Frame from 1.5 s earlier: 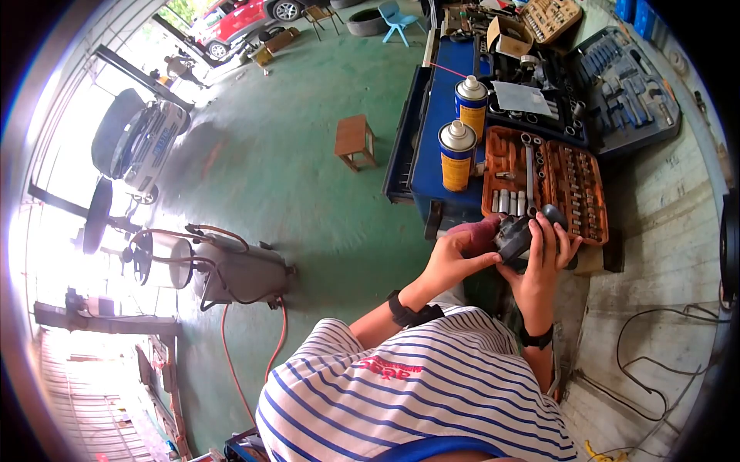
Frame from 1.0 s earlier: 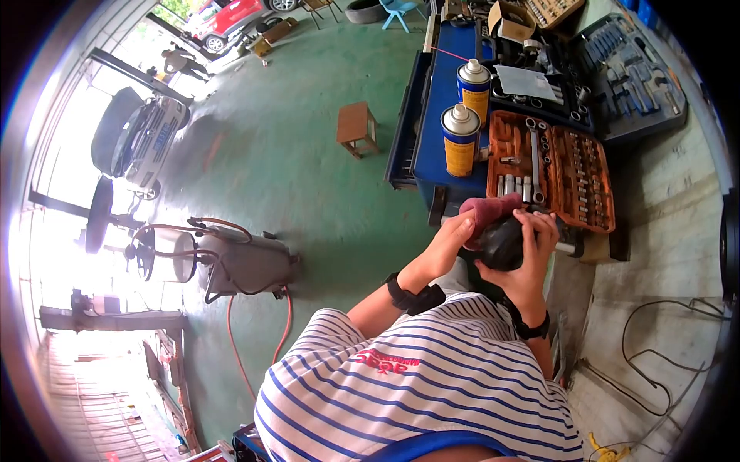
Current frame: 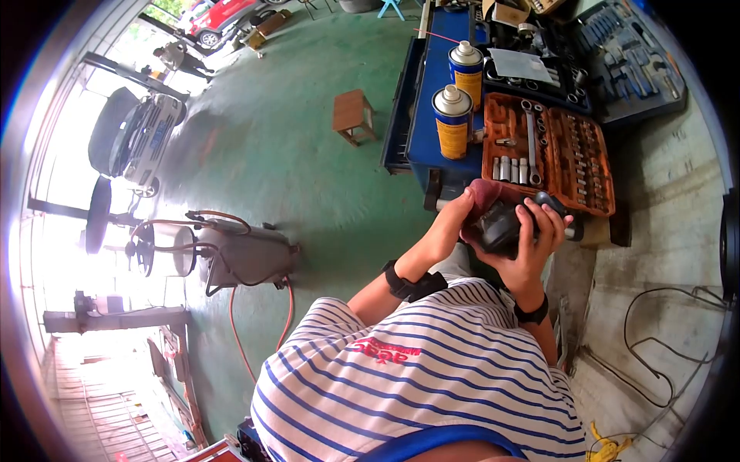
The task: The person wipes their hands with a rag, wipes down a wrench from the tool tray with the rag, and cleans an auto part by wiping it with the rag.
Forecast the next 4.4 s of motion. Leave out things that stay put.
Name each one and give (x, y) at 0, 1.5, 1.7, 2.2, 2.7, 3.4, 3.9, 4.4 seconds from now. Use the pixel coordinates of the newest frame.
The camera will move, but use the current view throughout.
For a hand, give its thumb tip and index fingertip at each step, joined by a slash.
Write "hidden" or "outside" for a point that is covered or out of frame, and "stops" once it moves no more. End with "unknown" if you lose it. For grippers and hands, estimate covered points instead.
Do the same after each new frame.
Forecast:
dark red rag: (486, 195) (483, 187) (488, 200) (481, 216) (484, 205) (468, 215) (453, 211) (465, 222)
black snail-shaped car horn: (509, 226) (529, 211) (527, 214) (517, 224) (529, 222) (498, 233) (522, 232) (498, 242)
left hand: (464, 186)/(496, 190) (485, 205)/(485, 208) (496, 220)/(488, 221) (488, 201)/(493, 204) (488, 222)/(479, 219) (466, 208)/(468, 221) (449, 199)/(456, 205) (471, 220)/(477, 225)
right hand: (480, 238)/(514, 206) (548, 213)/(529, 184) (512, 233)/(530, 188) (487, 248)/(526, 193) (518, 238)/(537, 191) (476, 256)/(512, 200) (495, 254)/(536, 203) (477, 267)/(511, 209)

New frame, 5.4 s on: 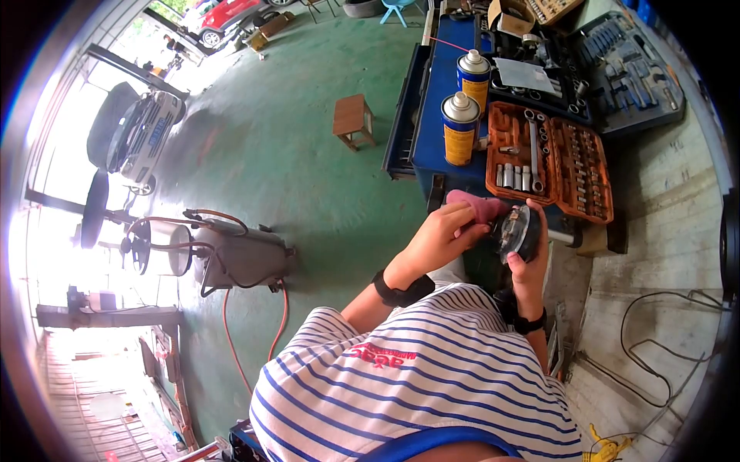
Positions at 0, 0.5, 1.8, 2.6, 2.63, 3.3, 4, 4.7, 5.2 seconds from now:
dark red rag: (478, 208) (469, 237) (491, 197) (487, 205) (482, 202) (491, 205) (481, 208) (474, 215) (469, 211)
black snail-shaped car horn: (518, 232) (505, 239) (525, 221) (525, 228) (526, 227) (512, 237) (501, 236) (492, 248) (501, 239)
left hand: (484, 229)/(472, 226) (473, 221)/(486, 218) (490, 238)/(492, 225) (476, 221)/(480, 205) (469, 215)/(474, 195) (497, 274)/(502, 205) (490, 266)/(489, 206) (470, 246)/(478, 213) (471, 233)/(481, 212)
right hand: (505, 253)/(530, 200) (483, 262)/(522, 206) (503, 230)/(540, 196) (505, 244)/(539, 201) (506, 243)/(539, 201) (498, 259)/(520, 203) (505, 239)/(498, 203) (476, 274)/(507, 207) (472, 259)/(498, 233)

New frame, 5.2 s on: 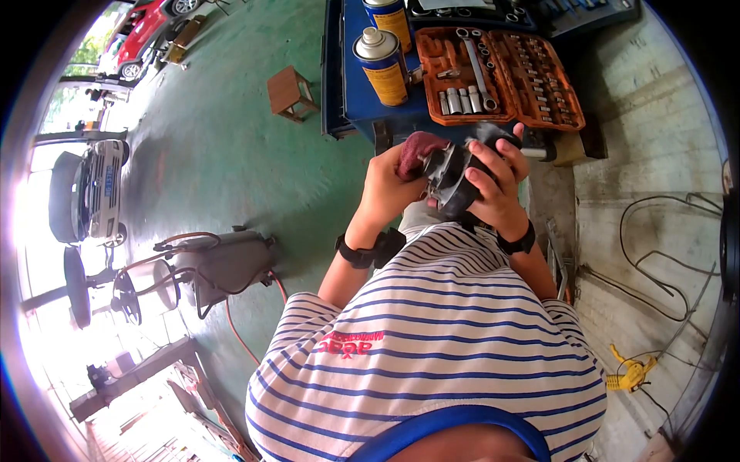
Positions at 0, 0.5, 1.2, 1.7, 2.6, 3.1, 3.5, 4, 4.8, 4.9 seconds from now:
dark red rag: (416, 151) (422, 144) (409, 145) (419, 157) (417, 165) (429, 161) (432, 160) (431, 156) (416, 162) (416, 165)
black snail-shaped car horn: (459, 173) (471, 153) (449, 158) (457, 177) (459, 197) (473, 192) (471, 189) (471, 180) (460, 170) (460, 167)
left hand: (425, 175)/(430, 149) (435, 171)/(439, 135) (417, 165)/(421, 133) (431, 191)/(435, 152) (433, 196)/(434, 156) (449, 186)/(446, 155) (450, 178)/(447, 156) (454, 178)/(444, 155) (426, 154)/(432, 163) (424, 150)/(433, 155)
right hand: (433, 204)/(451, 169) (449, 176)/(433, 179) (455, 206)/(495, 102) (432, 208)/(447, 137) (446, 195)/(458, 167) (463, 186)/(481, 165) (467, 181)/(482, 166) (475, 180)/(475, 184) (453, 170)/(462, 147) (450, 170)/(461, 139)

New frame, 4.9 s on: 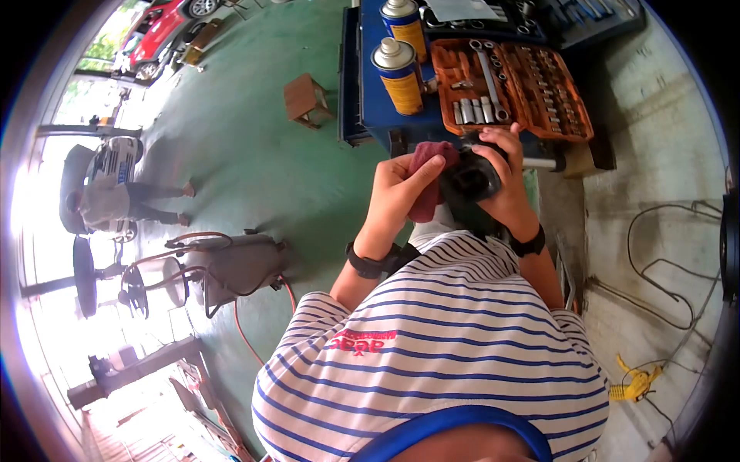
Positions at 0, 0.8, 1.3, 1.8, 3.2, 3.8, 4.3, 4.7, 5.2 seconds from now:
dark red rag: (430, 171) (463, 167) (455, 156) (418, 154) (457, 162) (460, 165) (437, 124) (454, 132) (466, 151)
black snail-shaped car horn: (472, 174) (481, 155) (477, 172) (470, 149) (511, 134) (495, 155) (508, 140) (496, 156) (510, 154)
left hand: (438, 156)/(447, 162) (475, 199)/(469, 189) (463, 179)/(455, 171) (430, 145)/(427, 138) (426, 124)/(452, 120) (450, 130)/(467, 129) (439, 139)/(434, 113) (468, 165)/(462, 144) (468, 197)/(471, 172)
right hand: (462, 177)/(474, 147) (472, 168)/(482, 129) (468, 180)/(467, 131) (458, 193)/(491, 126) (477, 156)/(541, 120) (501, 165)/(514, 159) (492, 158)/(535, 133) (491, 176)/(510, 147) (483, 176)/(523, 140)

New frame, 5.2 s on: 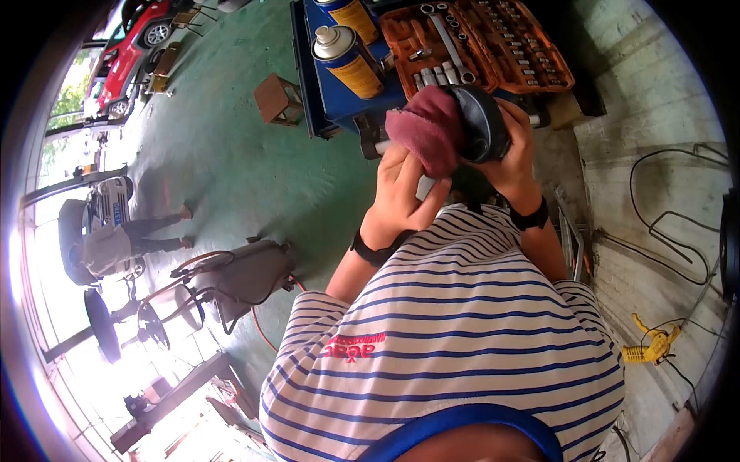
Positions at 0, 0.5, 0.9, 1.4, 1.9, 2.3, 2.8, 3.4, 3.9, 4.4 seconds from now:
dark red rag: (428, 128) (375, 113) (402, 116) (422, 131) (404, 114) (414, 128) (421, 119) (415, 140) (419, 122) (405, 93)
black snail-shaped car horn: (480, 121) (468, 110) (452, 121) (456, 108) (450, 119) (467, 110) (461, 130) (470, 117) (456, 165) (444, 136)
left hand: (441, 178)/(437, 151) (381, 161)/(355, 109) (437, 176)/(417, 139) (441, 197)/(430, 163) (432, 171)/(421, 135) (369, 151)/(411, 111) (417, 172)/(422, 111) (339, 184)/(391, 160) (458, 197)/(437, 115) (441, 153)/(414, 87)
right hand: (457, 149)/(490, 103) (448, 140)/(499, 95) (450, 151)/(456, 107) (450, 134)/(461, 86) (444, 153)/(455, 97) (447, 140)/(482, 88) (435, 163)/(452, 105) (440, 148)/(479, 91) (449, 198)/(452, 132) (440, 186)/(475, 92)

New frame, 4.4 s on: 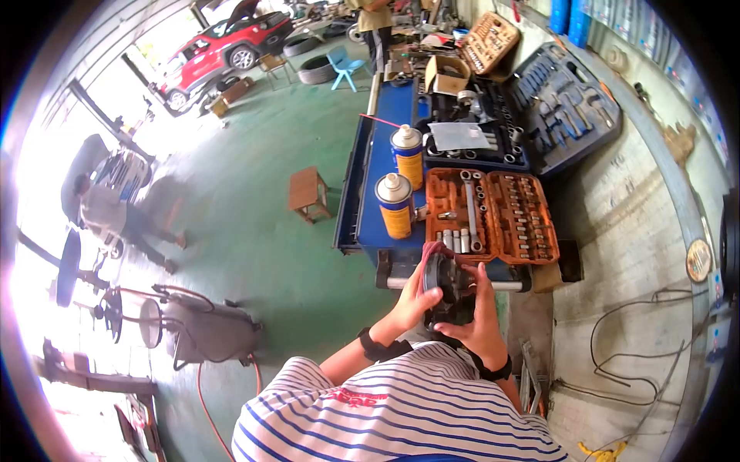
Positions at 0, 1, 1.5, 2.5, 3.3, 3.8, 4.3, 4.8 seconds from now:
dark red rag: (432, 251) (412, 251) (365, 245) (358, 244) (365, 248) (357, 252) (361, 243) (377, 262)
black snail-shaped car horn: (449, 289) (429, 291) (391, 255) (405, 245) (407, 236) (406, 234) (413, 244) (424, 234)
left hand: (444, 301)/(438, 246) (411, 307)/(423, 251) (391, 297)/(380, 230) (348, 254)/(361, 238) (369, 272)/(371, 265) (355, 272)/(361, 263) (364, 283)/(369, 263) (377, 299)/(381, 278)
right hand: (434, 324)/(479, 263) (442, 274)/(433, 264) (418, 253)/(394, 271) (403, 262)/(430, 232) (389, 257)/(430, 225) (395, 253)/(427, 221) (395, 264)/(433, 228) (420, 243)/(445, 221)

